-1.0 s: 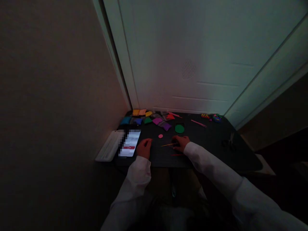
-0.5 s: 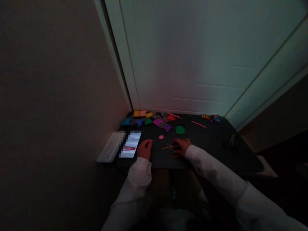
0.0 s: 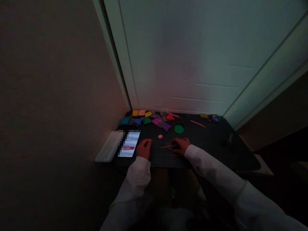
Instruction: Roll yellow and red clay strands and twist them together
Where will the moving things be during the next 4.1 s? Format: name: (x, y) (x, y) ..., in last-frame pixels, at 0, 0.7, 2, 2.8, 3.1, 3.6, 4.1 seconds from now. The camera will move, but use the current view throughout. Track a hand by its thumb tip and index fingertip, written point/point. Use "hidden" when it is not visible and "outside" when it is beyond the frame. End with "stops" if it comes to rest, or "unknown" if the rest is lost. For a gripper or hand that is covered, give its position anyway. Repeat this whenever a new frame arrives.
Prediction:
yellow clay strand: (170, 146) (173, 145) (173, 145) (172, 145) (175, 145) (182, 148) (181, 149)
clear plastic protractor: (172, 146) (203, 140) (205, 140) (207, 140) stops
right hand: (175, 151)/(172, 141) (203, 144)/(203, 140) (201, 143)/(200, 140) (182, 144)/(181, 143) (186, 144)/(184, 144) (195, 149)/(192, 147) (193, 149)/(192, 149)

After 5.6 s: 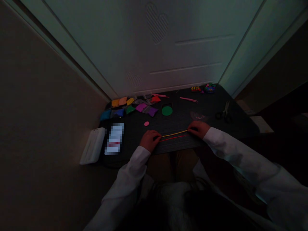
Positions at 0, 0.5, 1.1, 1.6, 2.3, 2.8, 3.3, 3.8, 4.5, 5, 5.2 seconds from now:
clear plastic protractor: (199, 117) (199, 117) (199, 117) (199, 117) (199, 117) (199, 117) (199, 117) (198, 116) (198, 114) (199, 115) (190, 124)
left hand: (161, 137)/(162, 137) (160, 139)/(161, 138) (161, 142)/(161, 140) (160, 138)/(160, 137) (164, 140)/(164, 138) (163, 140)/(164, 139) (161, 141)/(161, 138) (156, 138)/(157, 136) (154, 138)/(155, 137) stops
right hand: (189, 131)/(187, 130) (188, 131)/(187, 131) (192, 135)/(190, 133) (192, 131)/(190, 129) (186, 136)/(185, 134) (186, 136)/(185, 134) (192, 129)/(191, 126) (198, 122)/(199, 114) (196, 121)/(198, 112) (195, 121)/(198, 112) (188, 131)/(186, 121)

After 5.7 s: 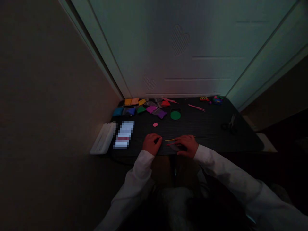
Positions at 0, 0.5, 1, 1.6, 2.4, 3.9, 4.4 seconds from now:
right hand: (178, 154)/(175, 144) (180, 156)/(176, 147) (179, 155)/(176, 147) (180, 154)/(176, 149) (180, 157)/(175, 150) stops

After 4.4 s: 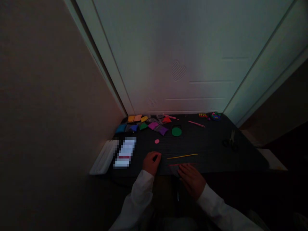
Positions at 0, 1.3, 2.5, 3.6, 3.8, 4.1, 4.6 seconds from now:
clear plastic protractor: (178, 169) (208, 147) (211, 147) stops
left hand: (161, 155)/(161, 156) (161, 155)/(162, 155) (162, 157)/(164, 156) (169, 158)/(169, 155) (169, 159)/(169, 156) (169, 158)/(169, 157) (172, 158)/(172, 157)
right hand: (183, 178)/(178, 171) (208, 155)/(206, 151) (210, 155)/(209, 151) (196, 155)/(194, 149) stops

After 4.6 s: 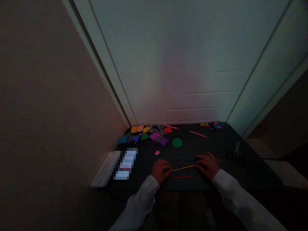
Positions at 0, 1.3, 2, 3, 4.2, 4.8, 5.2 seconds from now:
yellow clay strand: (184, 167) (179, 161) stops
clear plastic protractor: (216, 160) (215, 159) (215, 164) (215, 164) (186, 158) stops
left hand: (172, 171)/(173, 170) (159, 160)/(160, 159) stops
right hand: (198, 166)/(196, 165) (215, 164)/(209, 156) (218, 172)/(213, 165) (218, 173)/(211, 159) (192, 166)/(186, 157) stops

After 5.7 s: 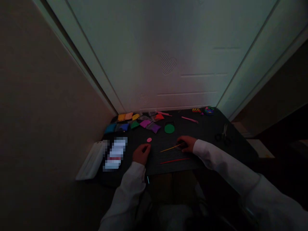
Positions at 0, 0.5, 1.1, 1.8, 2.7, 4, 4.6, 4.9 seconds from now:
clear plastic protractor: (176, 146) (176, 147) (174, 144) (174, 145) (173, 146) (172, 146) (168, 148) (168, 148)
left hand: (150, 147)/(150, 145) (150, 146)/(150, 145) (150, 146)/(150, 145) (149, 146)/(150, 146) (149, 147)/(150, 146) (149, 147)/(150, 146) (159, 155)/(158, 148) (159, 155)/(158, 148)

